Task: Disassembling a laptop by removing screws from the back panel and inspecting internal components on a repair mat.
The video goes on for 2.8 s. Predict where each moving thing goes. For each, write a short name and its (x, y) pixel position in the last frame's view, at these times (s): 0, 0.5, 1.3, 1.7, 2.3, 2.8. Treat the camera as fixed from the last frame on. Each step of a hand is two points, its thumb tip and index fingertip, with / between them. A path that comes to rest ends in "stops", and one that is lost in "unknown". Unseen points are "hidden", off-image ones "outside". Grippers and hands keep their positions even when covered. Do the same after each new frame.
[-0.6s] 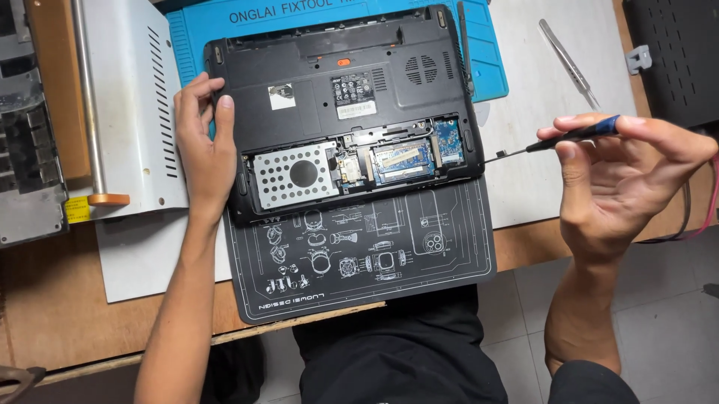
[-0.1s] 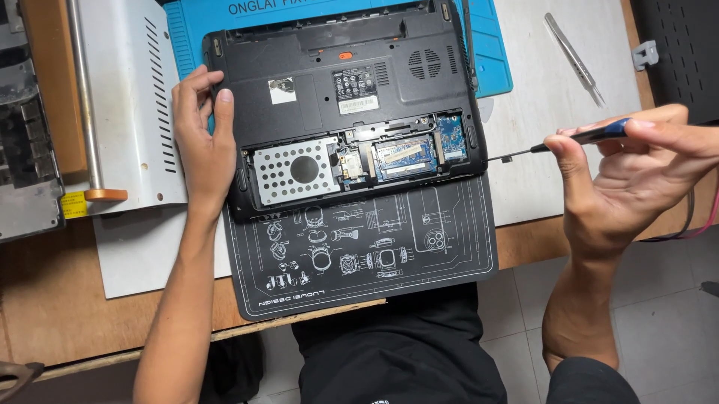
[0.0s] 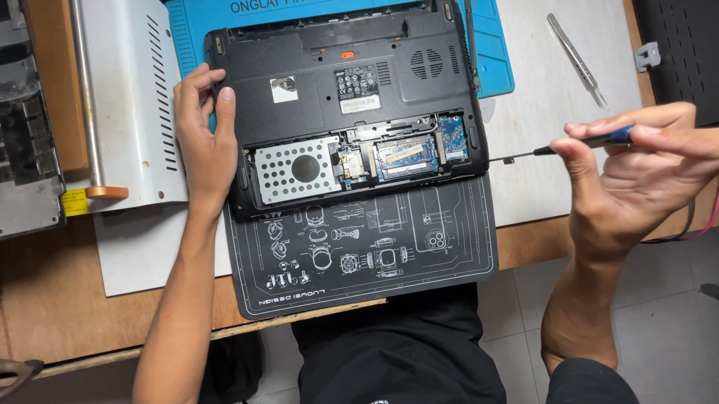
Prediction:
left hand: (225, 91)/(226, 75) (224, 92)/(223, 78) (225, 93)/(209, 68) (221, 94)/(205, 69) (223, 96)/(208, 71) (223, 95)/(215, 74)
right hand: (557, 126)/(649, 133) (570, 131)/(643, 135) (608, 133)/(648, 124) (565, 137)/(634, 138) (571, 130)/(623, 133) (566, 137)/(628, 131)

